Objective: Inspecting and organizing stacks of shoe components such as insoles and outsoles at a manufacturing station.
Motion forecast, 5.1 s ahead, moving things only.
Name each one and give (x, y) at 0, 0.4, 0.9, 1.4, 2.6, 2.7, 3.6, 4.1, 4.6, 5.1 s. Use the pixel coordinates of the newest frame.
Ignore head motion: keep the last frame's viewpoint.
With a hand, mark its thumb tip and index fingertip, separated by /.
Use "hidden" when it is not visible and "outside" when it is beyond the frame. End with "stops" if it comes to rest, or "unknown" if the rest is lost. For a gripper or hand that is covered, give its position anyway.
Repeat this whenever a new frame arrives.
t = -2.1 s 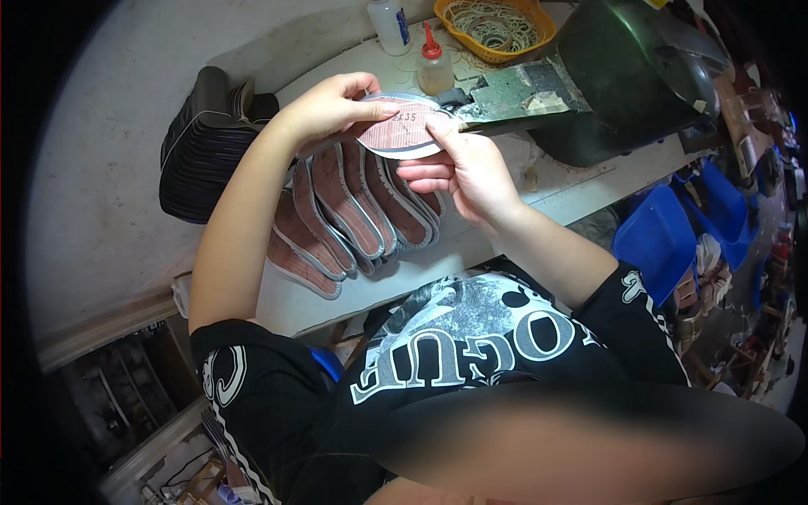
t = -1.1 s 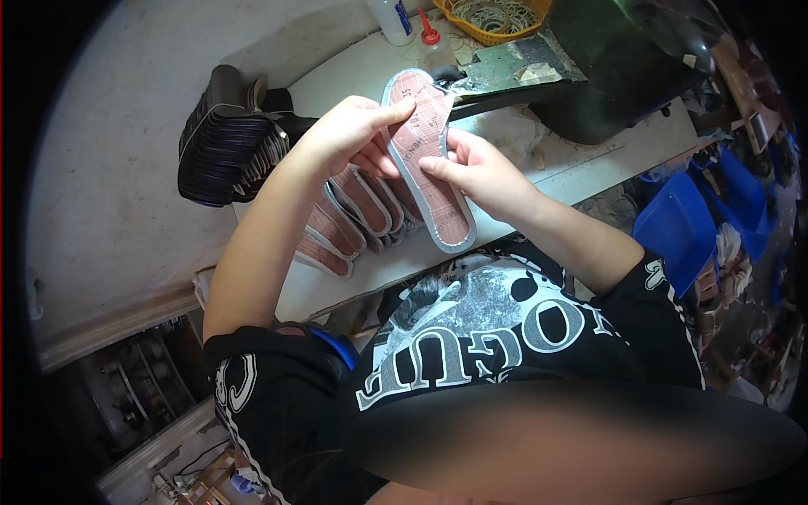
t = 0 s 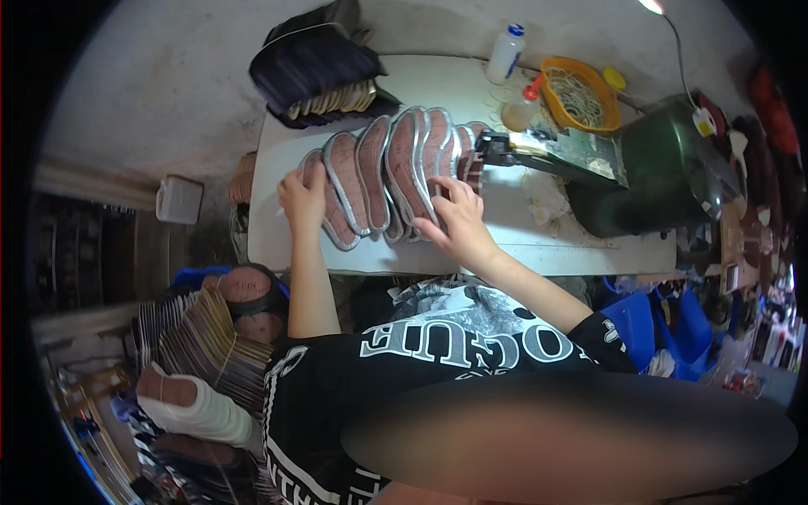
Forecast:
silver-edged pink insole: (409, 167) (411, 180) (403, 196) (410, 189) (419, 176) (419, 174) (386, 189) (385, 189) (378, 194) (364, 195)
stack of silver-edged insoles: (376, 179) (396, 178) (386, 193) (384, 196) (376, 199) (372, 200) (359, 206) (358, 206) (359, 208) (355, 212)
left hand: (316, 168)/(301, 173) (379, 177)/(365, 168) (393, 205)/(376, 190) (372, 194)/(379, 189) (347, 201)/(352, 193) (329, 208)/(343, 200) (336, 212)/(311, 203) (309, 199)/(307, 199) (317, 195)/(326, 203) (332, 198)/(313, 188)
right hand: (423, 224)/(430, 202) (432, 213)/(470, 168) (406, 220)/(442, 162) (414, 216)/(432, 164) (423, 205)/(436, 178) (423, 202)/(435, 178) (382, 215)/(405, 183) (381, 215)/(406, 180) (395, 201)/(403, 183) (382, 203)/(403, 167)

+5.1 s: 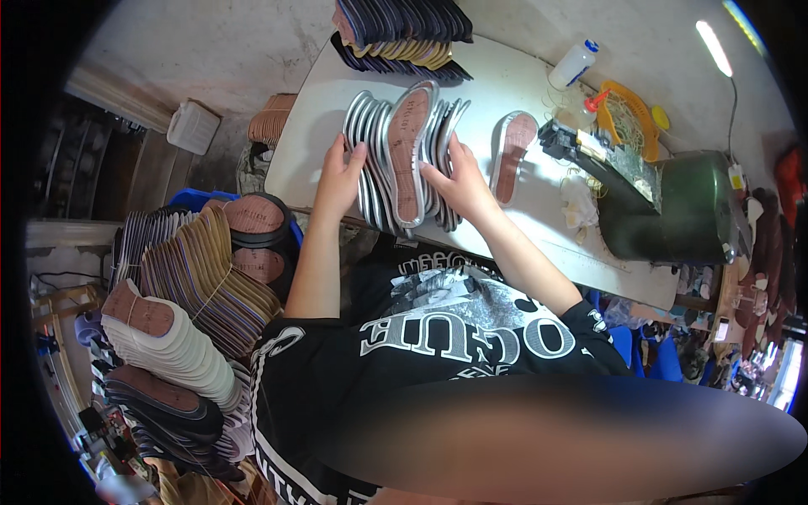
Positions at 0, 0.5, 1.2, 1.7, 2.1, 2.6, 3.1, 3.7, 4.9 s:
silver-edged pink insole: (408, 151) (414, 144) (385, 142) hidden hidden hidden hidden hidden hidden
stack of silver-edged insoles: (396, 164) (413, 157) (407, 157) (410, 158) (412, 181) (429, 176) (424, 179) (457, 150) (467, 171)
silver-edged pink insole: (511, 154) (511, 154) (511, 154) (511, 154) (511, 154) (517, 145) (478, 179) hidden hidden
left hand: (375, 145)/(353, 132) (395, 139)/(355, 118) (360, 149)/(335, 109) (393, 139)/(323, 114) (416, 164)/(354, 127) (407, 167)/(359, 143) (391, 171)/(350, 154) (412, 198)/(337, 139) (433, 224)/(423, 181)
right hand: (426, 163)/(453, 136) (415, 154)/(446, 135) (388, 199)/(399, 149) (461, 164)/(468, 148) (443, 173)/(451, 174) (476, 169)/(526, 142) (472, 210)/(478, 193) (465, 195)/(489, 149) (503, 223)/(489, 192)

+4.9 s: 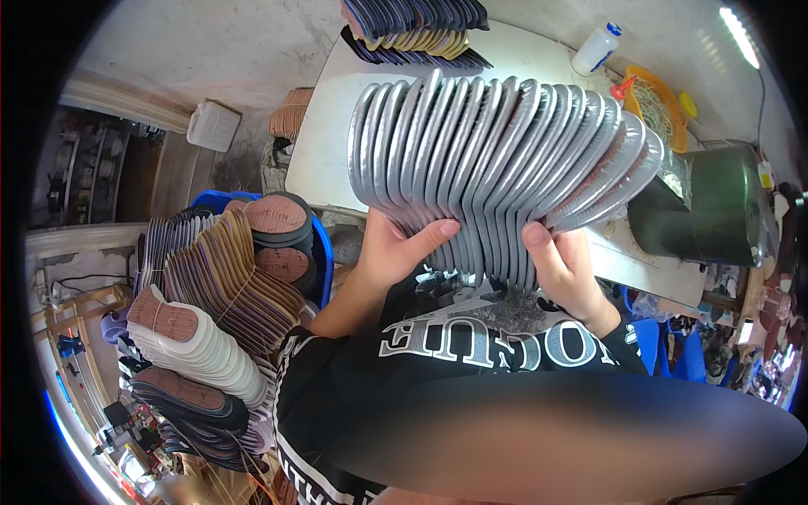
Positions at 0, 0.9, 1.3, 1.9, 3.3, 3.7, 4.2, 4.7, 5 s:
stack of silver-edged insoles: (486, 170) (465, 173) (468, 197) (480, 201) (452, 187) (460, 202) (463, 216) (458, 224) (457, 223)
pale rubber band: (527, 131) (527, 131) (527, 131) (527, 131) (527, 131) (527, 131) (524, 133) (528, 193) (506, 164)
left hand: (452, 227)/(441, 181) (421, 214)/(418, 175) (429, 220)/(444, 177) (444, 222)/(459, 178) (453, 255)/(445, 259) (451, 152)/(441, 152) (474, 181)/(436, 185) (476, 181)/(466, 169) (471, 165)/(473, 149)
right hand: (525, 229)/(510, 194) (514, 242)/(529, 152) (493, 274)/(500, 193) (509, 277)/(519, 193) (458, 243)/(463, 145) (462, 253)/(450, 165) (518, 149)/(519, 148) (530, 185)/(527, 180) (499, 172)/(515, 159)

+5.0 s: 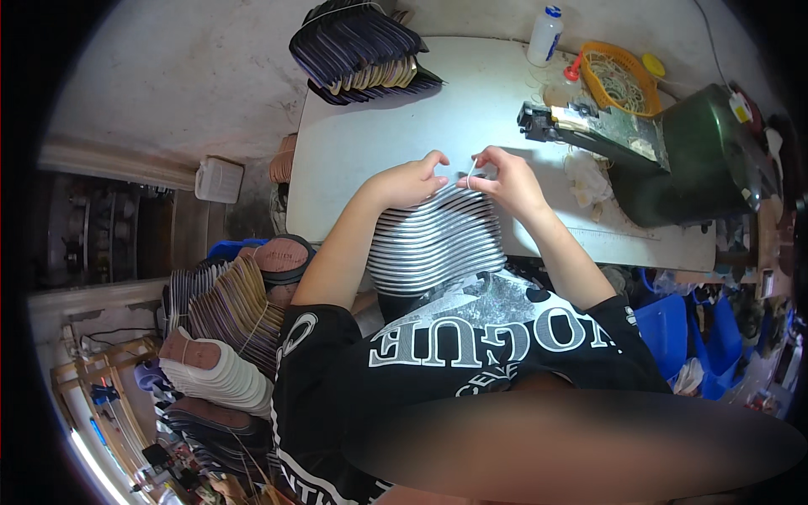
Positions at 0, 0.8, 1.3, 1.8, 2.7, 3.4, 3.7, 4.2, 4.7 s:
stack of silver-edged insoles: (436, 237) (433, 249) (389, 247) (325, 191) (325, 184) (325, 173) stops
stack of black and blue insoles: (355, 40) (355, 40) (355, 40) (355, 40) (355, 40) (355, 39) (343, 48) (382, 166) (396, 153)
pale rubber band: (471, 173) (458, 203) (419, 230) (325, 174) (323, 178) (324, 166) stops
pale rubber band: (341, 10) (341, 10) (341, 10) (341, 10) (341, 10) (347, 11) (333, 17) (351, 75) (373, 143)
left hand: (444, 180)/(445, 166) (448, 183)/(436, 193) (407, 202)/(392, 217) (309, 154)/(299, 165) (312, 153)/(291, 158) (308, 36)/(317, 41) (279, 73)/(299, 56) (352, 154)/(327, 107) (326, 161)/(332, 144)
right hand: (470, 181)/(484, 166) (497, 220)/(492, 184) (460, 244)/(463, 199) (383, 168)/(391, 134) (379, 215)/(376, 166) (375, 60)/(410, 27) (373, 83)/(397, 44) (414, 176)/(383, 131) (406, 147)/(400, 131)

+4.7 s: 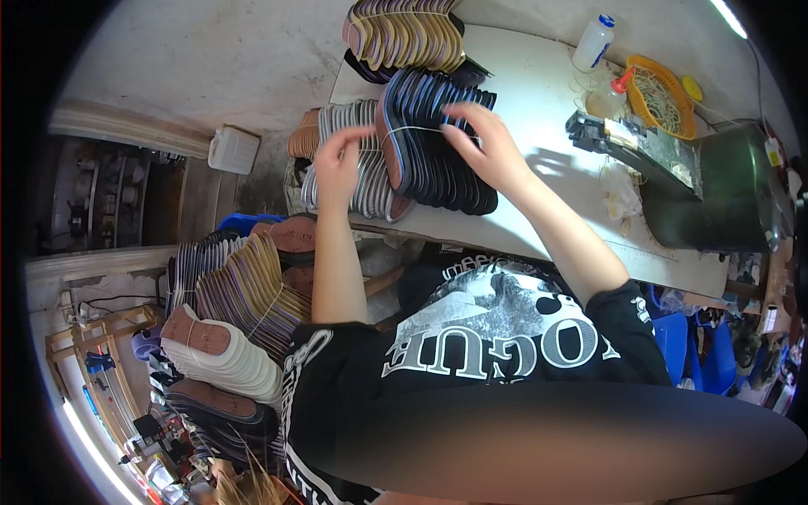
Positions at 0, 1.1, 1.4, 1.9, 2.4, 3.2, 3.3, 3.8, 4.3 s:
black-edged pink insole: hidden hidden hidden (497, 155) (524, 162) (571, 156) (573, 158) (587, 148) (591, 134)
pale rubber band: (414, 129) hidden hidden (542, 138) (542, 138) hidden hidden hidden hidden
left hand: (360, 142)/(367, 125) (466, 161)/(469, 140) (468, 169)/(484, 138) (487, 191)/(491, 172) (502, 158)/(469, 120) (572, 119)/(562, 98) (568, 112)/(559, 99) (584, 99)/(581, 98) (590, 87)/(579, 92)
right hand: (448, 137)/(443, 120) (527, 262)/(512, 248) (532, 181)/(530, 155) (502, 167)/(491, 172) (549, 215)/(546, 201) (590, 165)/(586, 179) (594, 155)/(589, 168) (626, 149)/(608, 144) (604, 176)/(578, 178)

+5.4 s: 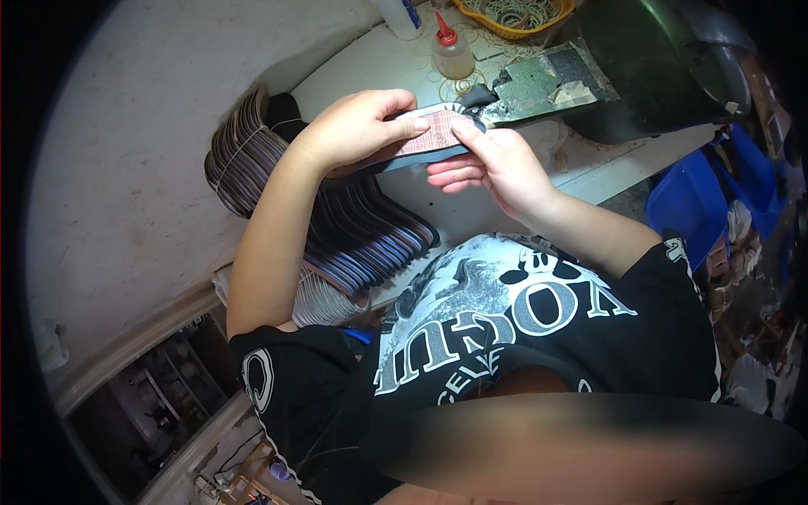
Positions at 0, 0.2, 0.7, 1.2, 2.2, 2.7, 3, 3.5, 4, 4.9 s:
black-edged pink insole: (410, 139) (401, 162) (484, 179) (452, 144) (426, 128) (405, 162) (450, 176) (454, 158) (421, 153) (410, 159)
left hand: (424, 129)/(404, 130) (428, 133)/(407, 142) (458, 126)/(442, 167) (440, 113)/(427, 119) (427, 116)/(416, 100) (417, 132)/(394, 137) (445, 136)/(432, 167) (448, 138)/(413, 168) (386, 121)/(381, 147) (365, 203)/(331, 196)
right hand: (462, 118)/(434, 147) (462, 118)/(436, 144) (486, 165)/(475, 167) (467, 167)/(453, 162) (464, 143)/(439, 162) (465, 125)/(448, 144) (452, 180)/(447, 170) (496, 196)/(492, 201) (459, 200)/(456, 212) (419, 219)/(419, 216)

